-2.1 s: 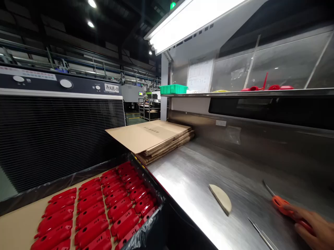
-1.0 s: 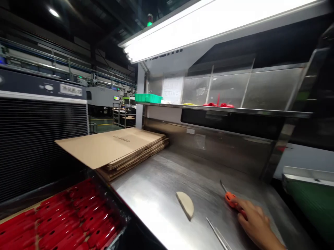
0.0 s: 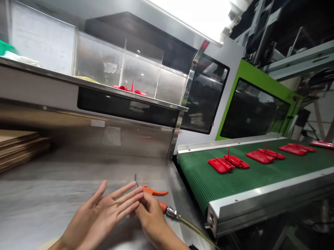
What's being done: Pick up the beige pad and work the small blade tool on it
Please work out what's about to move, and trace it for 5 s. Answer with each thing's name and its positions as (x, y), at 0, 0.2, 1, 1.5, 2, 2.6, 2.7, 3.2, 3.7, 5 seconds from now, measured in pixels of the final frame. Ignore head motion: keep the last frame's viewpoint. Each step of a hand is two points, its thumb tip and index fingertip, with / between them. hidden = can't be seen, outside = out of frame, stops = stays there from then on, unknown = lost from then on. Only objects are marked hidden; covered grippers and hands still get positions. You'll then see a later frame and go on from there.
small metal blade tool: outside outside outside outside (126, 249) (129, 224) (129, 223) (129, 227) (127, 233) outside
left hand: (113, 186)/(136, 185) (108, 182)/(138, 188) (130, 196)/(136, 192) (122, 195)/(124, 185) (112, 186)/(108, 202) (123, 221)/(120, 225) (122, 220)/(120, 225) (115, 202)/(111, 208) (113, 199)/(111, 208) (111, 202)/(115, 201)
right hand: (132, 203)/(132, 207) (133, 209)/(133, 204) (132, 221)/(125, 209) (135, 221)/(128, 209) outside/(124, 247) (132, 226)/(129, 226) (131, 226)/(129, 226) (133, 229)/(129, 228) (128, 237)/(121, 237) outside

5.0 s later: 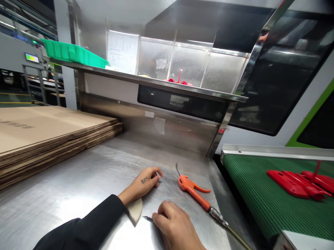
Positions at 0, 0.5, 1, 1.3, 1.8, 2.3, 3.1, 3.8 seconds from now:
beige half-round pad: (135, 210) (135, 210) (147, 184) (155, 188) stops
small metal blade tool: (152, 220) (169, 198) (172, 191) (171, 194) (168, 196) (168, 197) (168, 199) (166, 194)
left hand: (160, 178)/(162, 178) (153, 190)/(158, 179) (146, 191)/(150, 183) (156, 193)/(157, 188) (159, 195)/(159, 191) stops
right hand: (158, 220)/(153, 218) (172, 201)/(167, 201) (177, 198)/(170, 189) (178, 203)/(168, 191) (178, 206)/(167, 193) (180, 210)/(168, 194) (182, 211)/(170, 197) (179, 208)/(166, 192)

